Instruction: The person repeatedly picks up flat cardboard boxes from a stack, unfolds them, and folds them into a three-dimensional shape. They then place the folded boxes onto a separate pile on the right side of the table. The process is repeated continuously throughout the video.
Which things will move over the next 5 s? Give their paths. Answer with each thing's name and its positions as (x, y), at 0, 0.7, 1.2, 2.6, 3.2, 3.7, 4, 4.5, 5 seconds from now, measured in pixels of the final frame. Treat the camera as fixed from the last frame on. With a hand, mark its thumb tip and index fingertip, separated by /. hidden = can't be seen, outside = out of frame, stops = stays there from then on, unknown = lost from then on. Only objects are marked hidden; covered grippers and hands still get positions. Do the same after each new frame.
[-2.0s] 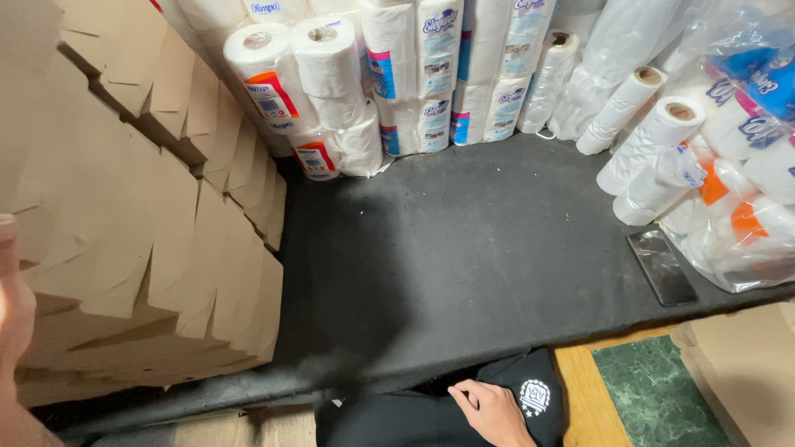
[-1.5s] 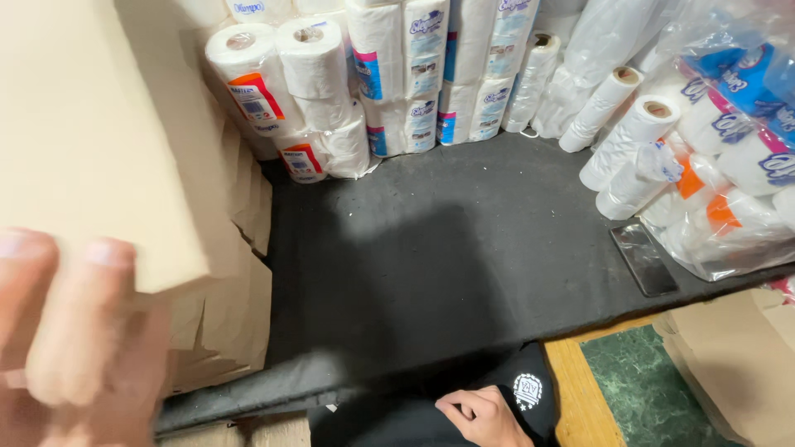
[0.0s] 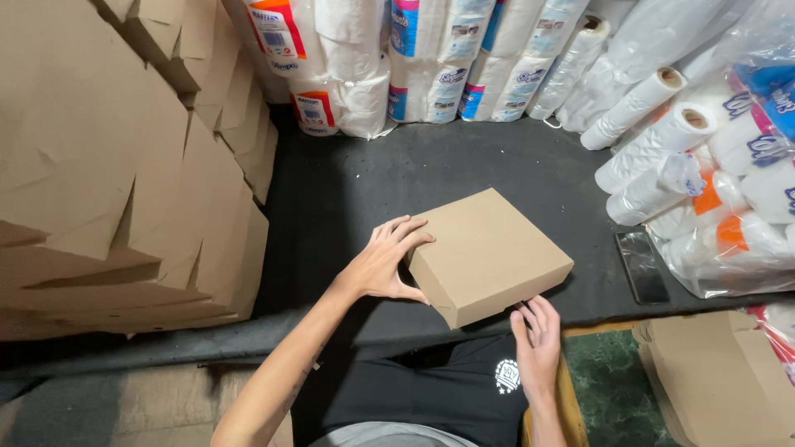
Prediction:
brown cardboard pizza box: (489, 257) (476, 224) (452, 234) (482, 242) (488, 232) (457, 220) (470, 207) (489, 222) (454, 226)
left hand: (426, 309)/(432, 240) (427, 246)/(416, 228) (438, 283)/(404, 247) (397, 298)/(393, 269) (355, 261)/(370, 263) (423, 286)/(416, 268) (477, 290)/(466, 283) (469, 292)/(463, 289) (393, 262)/(387, 260)
right hand: (519, 316)/(544, 296) (521, 325)/(532, 299) (459, 301)/(466, 301) (406, 276)/(418, 280) (422, 293)/(416, 299) (528, 281)/(512, 272) (499, 326)/(515, 324) (521, 324)/(525, 324) (474, 285)/(481, 282)

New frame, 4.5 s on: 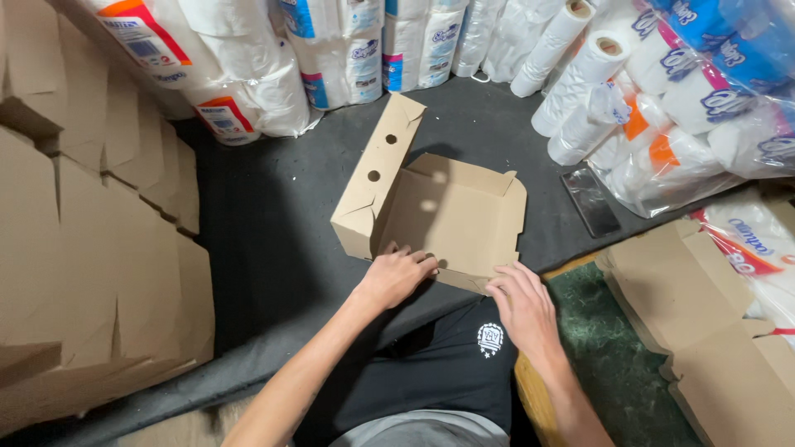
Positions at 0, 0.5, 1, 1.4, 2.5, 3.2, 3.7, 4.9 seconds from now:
brown cardboard pizza box: (425, 205) (390, 218) (368, 229) (389, 225) (329, 179) (333, 167) (585, 287) (781, 392)
left hand: (432, 272)/(426, 270) (349, 261)/(342, 261) (350, 263)/(348, 264) (282, 283)/(279, 276) (371, 316)/(353, 289) (419, 355)/(415, 344) (452, 365)/(457, 369) (447, 381)/(450, 386)
right hand: (488, 290)/(492, 289) (432, 267)/(438, 261) (378, 268)/(378, 267) (469, 290)/(457, 305) (429, 288)/(431, 279) (461, 299)/(449, 314) (651, 425)/(655, 425) (590, 396)/(637, 356)

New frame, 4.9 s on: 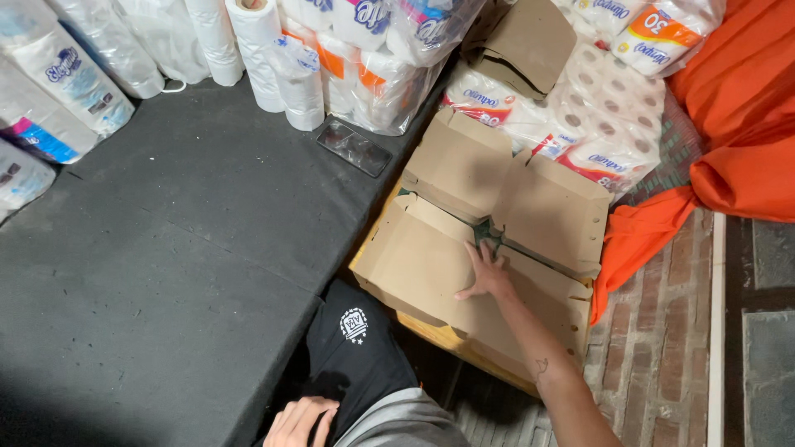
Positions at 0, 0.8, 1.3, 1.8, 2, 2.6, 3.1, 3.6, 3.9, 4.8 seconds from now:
brown cardboard pizza box: (472, 283) (295, 383) stops
brown cardboard pizza box: hidden hidden hidden hidden outside (172, 371) (183, 326) (127, 321) (127, 334) (191, 276)
left hand: (330, 407)/(337, 408) outside unknown
right hand: (459, 298)/(468, 242) (408, 333)/(393, 284) unknown

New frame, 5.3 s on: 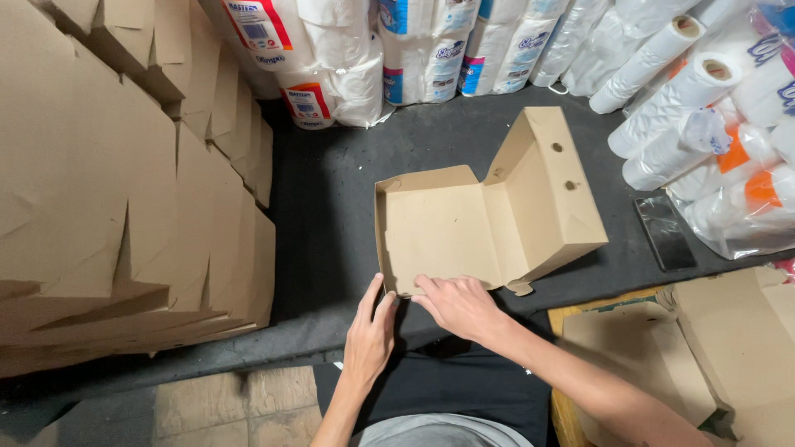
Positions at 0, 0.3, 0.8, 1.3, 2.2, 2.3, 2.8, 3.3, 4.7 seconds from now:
brown cardboard pizza box: (494, 217) (506, 223) (507, 228) (480, 224) (512, 204) (509, 203) (506, 204) (484, 208) (463, 153)
left hand: (391, 311)/(392, 293) (394, 302)/(398, 283) (369, 292)/(374, 295) (422, 276)/(416, 266) (460, 268)/(456, 263) (438, 260)/(442, 255) (413, 258)/(410, 261) (404, 262)/(403, 265) (431, 299)/(419, 277)
right hand: (416, 299)/(424, 284) (414, 290)/(424, 286) (435, 308)/(427, 306) (537, 271)/(523, 269) (554, 312)/(556, 310) (582, 313)/(587, 311) (444, 262)/(451, 257) (460, 272)/(463, 271) (485, 282)/(492, 272)

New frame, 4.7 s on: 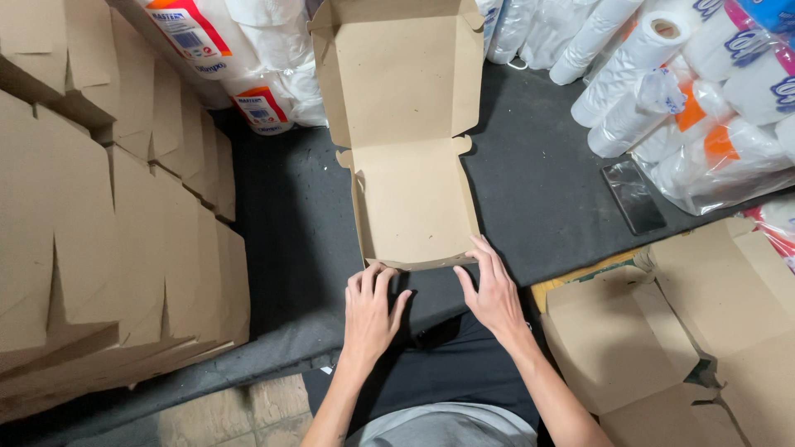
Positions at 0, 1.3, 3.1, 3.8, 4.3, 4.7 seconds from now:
brown cardboard pizza box: (405, 147) (619, 341) (649, 374) stops
brown cardboard pizza box: hidden hidden hidden (189, 204) (447, 244) (444, 243)
left hand: (408, 293)/(394, 273) (502, 376)/(506, 376) unknown
right hand: (460, 269)/(466, 259) outside (495, 252)/(482, 233) (362, 306)/(353, 243) (482, 292)/(467, 280) (496, 286)/(514, 260)

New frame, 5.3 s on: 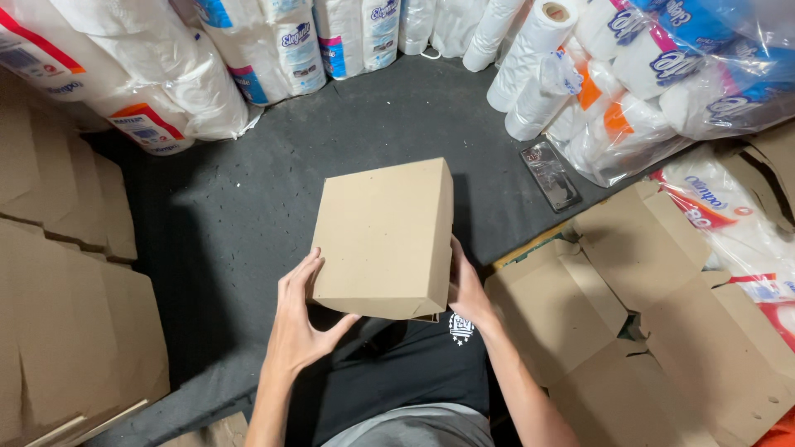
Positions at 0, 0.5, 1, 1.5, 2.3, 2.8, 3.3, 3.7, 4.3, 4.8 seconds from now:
brown cardboard pizza box: (385, 238) (310, 236) (321, 243) (375, 215) (402, 209) (364, 220) (343, 176) (326, 188) (340, 196) (333, 201)
left hand: (358, 318)/(318, 260) (334, 293)/(325, 286) (344, 308)/(310, 286) (296, 317)/(205, 313) (301, 311)/(296, 293) (229, 305)/(253, 283) (345, 269)/(337, 260) (395, 263)/(384, 263) (292, 266)/(292, 267) (307, 267)/(307, 271)
right hand: (422, 272)/(443, 226) (355, 304)/(367, 297) (364, 295)/(371, 296) (431, 265)/(425, 271) (309, 296)/(321, 292) (336, 331)/(333, 328) (434, 243)/(420, 238) (416, 280)/(420, 276) (428, 252)/(432, 245) (337, 259)/(342, 257)

